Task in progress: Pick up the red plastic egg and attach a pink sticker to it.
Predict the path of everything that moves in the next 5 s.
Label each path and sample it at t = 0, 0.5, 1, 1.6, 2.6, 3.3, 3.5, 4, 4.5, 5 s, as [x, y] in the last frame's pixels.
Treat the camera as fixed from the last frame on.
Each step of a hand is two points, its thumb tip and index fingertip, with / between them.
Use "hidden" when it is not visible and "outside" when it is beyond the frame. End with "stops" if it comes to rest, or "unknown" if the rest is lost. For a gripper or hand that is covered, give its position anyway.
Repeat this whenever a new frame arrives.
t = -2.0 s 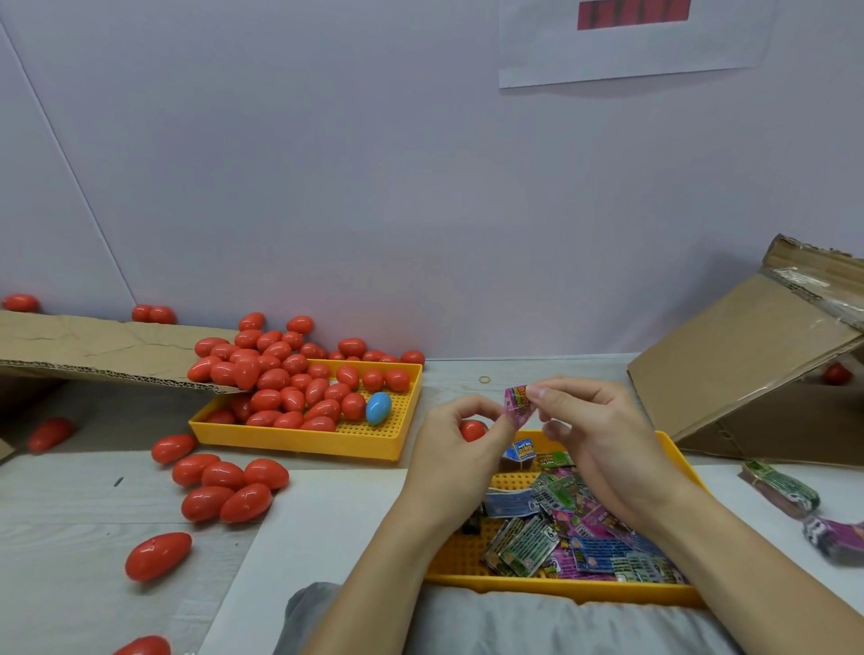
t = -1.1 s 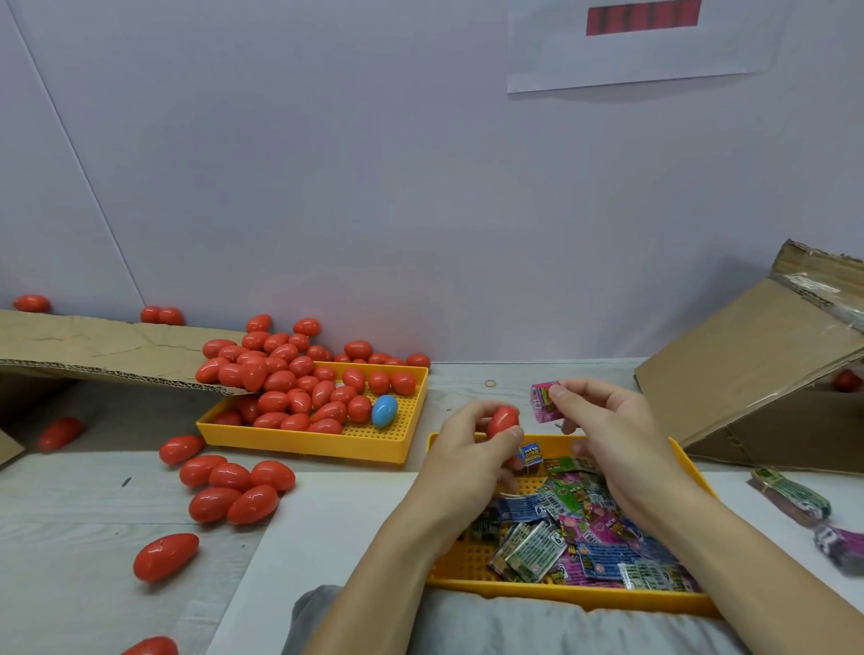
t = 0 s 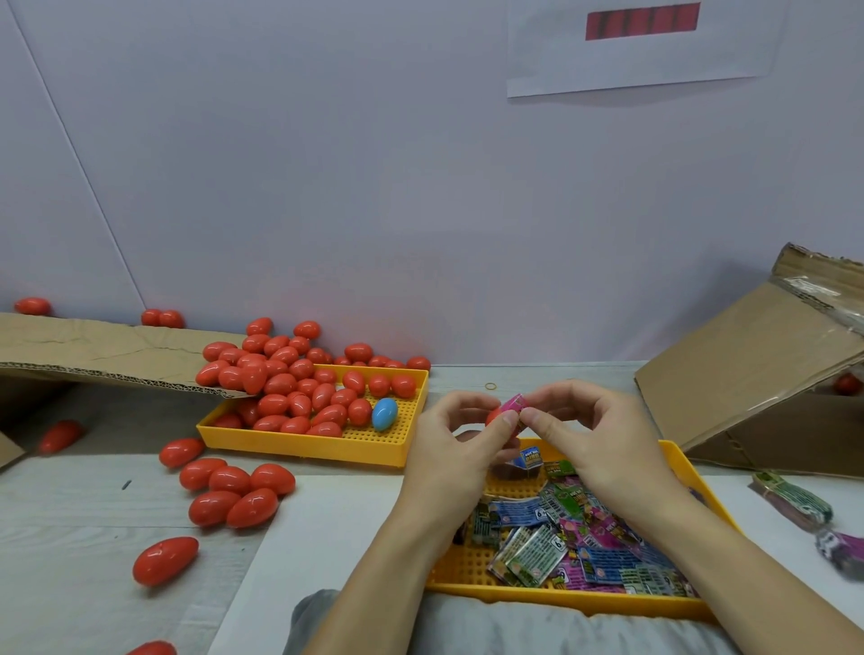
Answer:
pink sticker sleeve: [514, 408] [525, 426] [528, 423] [525, 423] [500, 401] [511, 401] [503, 405] [500, 407] [498, 414] [494, 415]
left hand: [518, 412]/[508, 406] [533, 437]/[507, 404] [535, 442]/[502, 404] [535, 446]/[507, 415] [516, 417]/[497, 392] [526, 420]/[508, 395] [527, 409]/[501, 400] [521, 410]/[500, 406] [525, 411]/[533, 411] [517, 411]/[527, 407]
right hand: [523, 411]/[518, 402] [525, 401]/[522, 408] [532, 397]/[520, 406] [535, 401]/[518, 405] [506, 440]/[497, 388] [490, 442]/[509, 399] [488, 446]/[501, 404] [489, 445]/[496, 403] stops

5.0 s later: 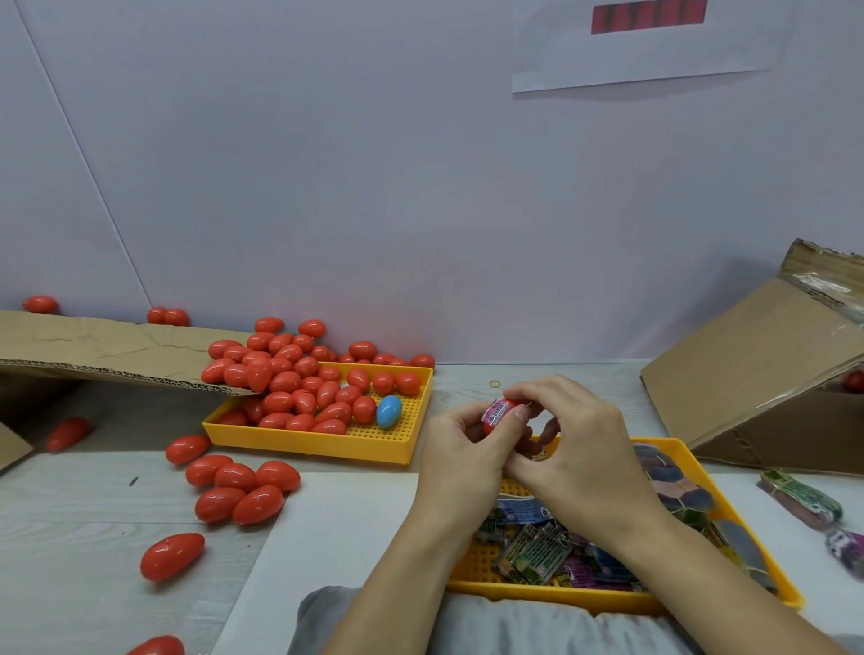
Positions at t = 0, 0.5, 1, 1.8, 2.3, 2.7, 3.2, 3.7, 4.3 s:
red plastic egg: [499, 419] [506, 413] [507, 415] [507, 399] [485, 392] [462, 386] [523, 363] [728, 236] hidden
pink sticker sleeve: [499, 412] [507, 406] [507, 410] [507, 397] [490, 392] [458, 395] [519, 361] [733, 222] hidden
left hand: [523, 408]/[532, 404] [493, 384]/[541, 412] [491, 393]/[522, 407] [495, 394]/[518, 391] [478, 384]/[482, 382] [476, 384]/[458, 393] [511, 396]/[459, 374] [453, 388]/[461, 387] [464, 399]/[488, 398]
right hand: [492, 446]/[497, 398] [489, 431]/[498, 383] [491, 433]/[499, 390] [507, 418]/[502, 376] [510, 404]/[507, 383] [450, 378]/[439, 395] [512, 355]/[508, 367] [729, 236]/[714, 231] [517, 407]/[501, 421]

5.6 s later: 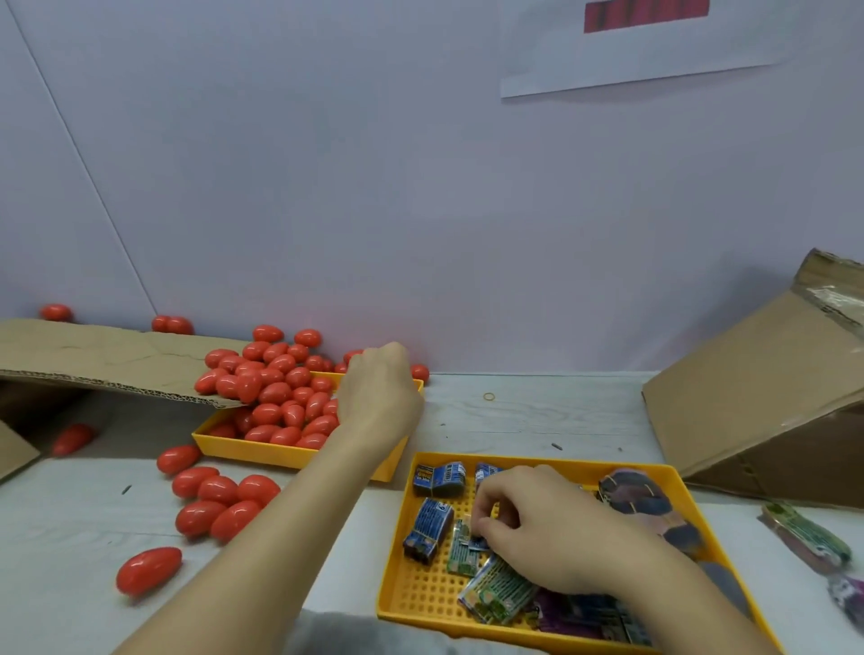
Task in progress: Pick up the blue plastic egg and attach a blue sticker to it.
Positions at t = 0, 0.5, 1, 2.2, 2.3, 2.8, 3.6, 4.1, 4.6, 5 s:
blue plastic egg: hidden [466, 431] [500, 412] [501, 422] [501, 423] [497, 410] [474, 418] [477, 430] [488, 419] [484, 422]
left hand: [399, 378]/[403, 383] [457, 398]/[462, 402] [507, 424]/[491, 405] [510, 428]/[501, 384] [504, 429]/[500, 385] [497, 422]/[490, 367] [462, 410]/[502, 408] [469, 414]/[510, 409] [492, 416]/[517, 403] [488, 419]/[512, 406]
right hand: [468, 511]/[468, 532] [462, 439]/[467, 409] [519, 401]/[498, 387] [514, 405]/[477, 421] [512, 405]/[477, 421] [512, 409]/[485, 395] [473, 445]/[469, 403] [461, 456]/[459, 383] [494, 434]/[463, 393] [490, 437]/[461, 396]

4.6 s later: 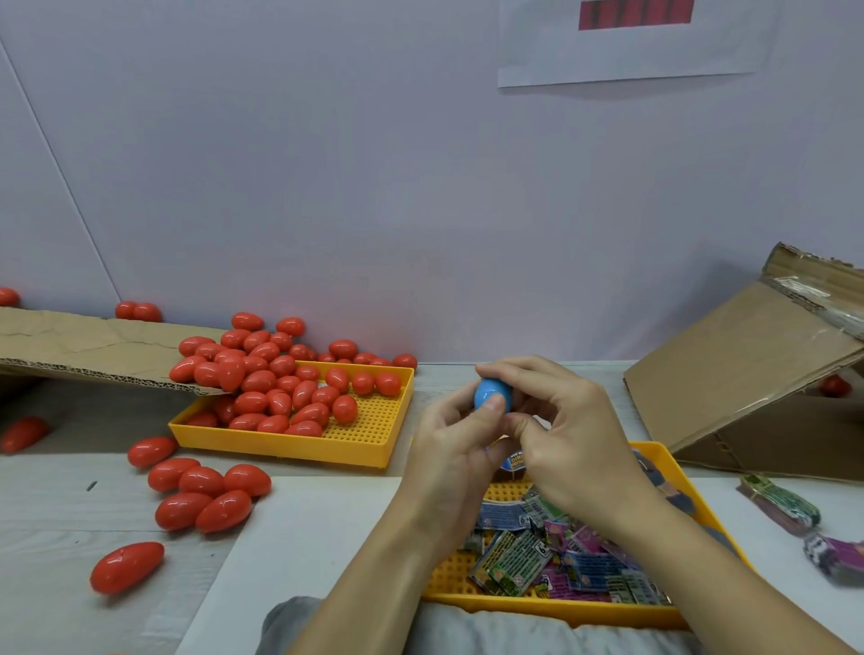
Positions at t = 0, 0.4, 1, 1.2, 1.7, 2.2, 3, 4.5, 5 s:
blue plastic egg: [493, 398] [489, 401] [488, 403] [441, 396] [445, 398] [435, 406] [461, 417] [449, 421] [448, 420]
blue sticker sleeve: [504, 515] [504, 515] [504, 515] [504, 515] [490, 513] [499, 444] [519, 424] [492, 387] [504, 389]
left hand: [500, 393]/[521, 382] [498, 395]/[518, 385] [486, 400]/[497, 376] [437, 385]/[430, 365] [435, 369]/[446, 370] [443, 392]/[436, 379] [501, 401]/[499, 400] [497, 396]/[495, 403] [489, 391]/[496, 399]
right hand: [499, 412]/[470, 372] [496, 416]/[471, 372] [496, 421]/[476, 358] [503, 418]/[482, 389] [467, 521]/[469, 499] [495, 424]/[495, 441] [517, 397]/[508, 406] [513, 384]/[501, 386] [515, 389]/[513, 393]

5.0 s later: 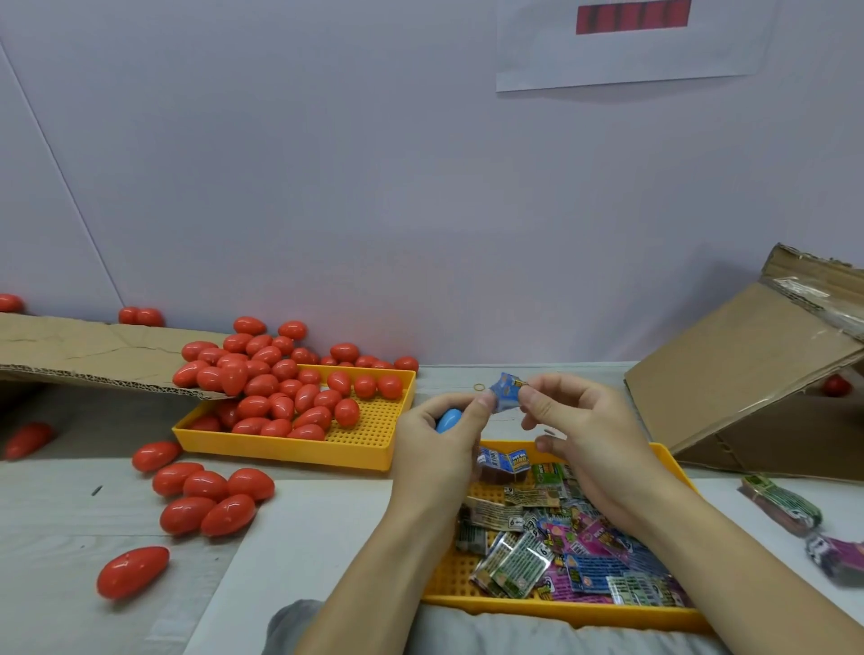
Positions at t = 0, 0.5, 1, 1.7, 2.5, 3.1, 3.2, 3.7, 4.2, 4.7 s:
blue plastic egg: [450, 423] [456, 425] [494, 458] [488, 460] [467, 426] [461, 427] [461, 428] [491, 425] [503, 414] [495, 408]
blue sticker sleeve: [505, 392] [500, 400] [521, 426] [511, 444] [507, 405] [506, 404] [502, 402] [540, 385] [525, 393] [506, 394]
left hand: [490, 393]/[497, 401] [489, 408]/[499, 435] [516, 419]/[510, 449] [511, 428]/[512, 450] [492, 407]/[508, 400] [486, 401]/[506, 417] [487, 403]/[505, 421] [509, 421]/[493, 392] [514, 418]/[509, 391] [508, 408]/[489, 384]
right hand: [516, 391]/[513, 395] [514, 399]/[505, 389] [523, 432]/[492, 408] [509, 438]/[519, 448] [517, 389]/[492, 407] [521, 384]/[498, 395] [515, 393]/[495, 394] [539, 386]/[538, 377] [529, 394]/[522, 384] [518, 407]/[512, 391]

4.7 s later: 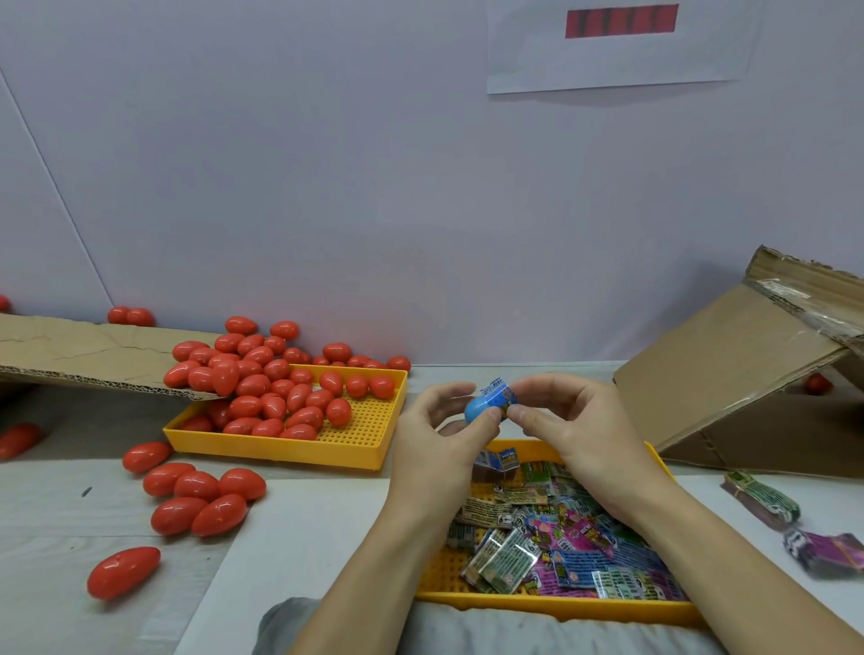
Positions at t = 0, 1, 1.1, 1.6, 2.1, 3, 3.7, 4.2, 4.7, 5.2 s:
blue plastic egg: [485, 408] [497, 413] [495, 413] [489, 418] [471, 404] [470, 413] [463, 415] [472, 414] stops
blue sticker sleeve: [495, 394] [515, 409] [514, 409] [504, 411] [482, 393] [476, 401] [466, 403] [478, 398] stops
left hand: [497, 408]/[479, 385] [513, 418]/[489, 387] [515, 420]/[489, 387] [514, 420]/[491, 383] [482, 403]/[463, 378] [496, 404]/[500, 399] [489, 391]/[504, 423] [463, 376]/[513, 407] [472, 380]/[508, 396] [468, 380]/[494, 399]
right hand: [507, 407]/[501, 391] [512, 385]/[502, 394] [513, 384]/[501, 393] [503, 397]/[499, 403] [466, 436]/[474, 362] [468, 444]/[466, 368] [465, 448]/[461, 378] [461, 434]/[466, 375] [462, 431]/[466, 384] [461, 433]/[458, 391]

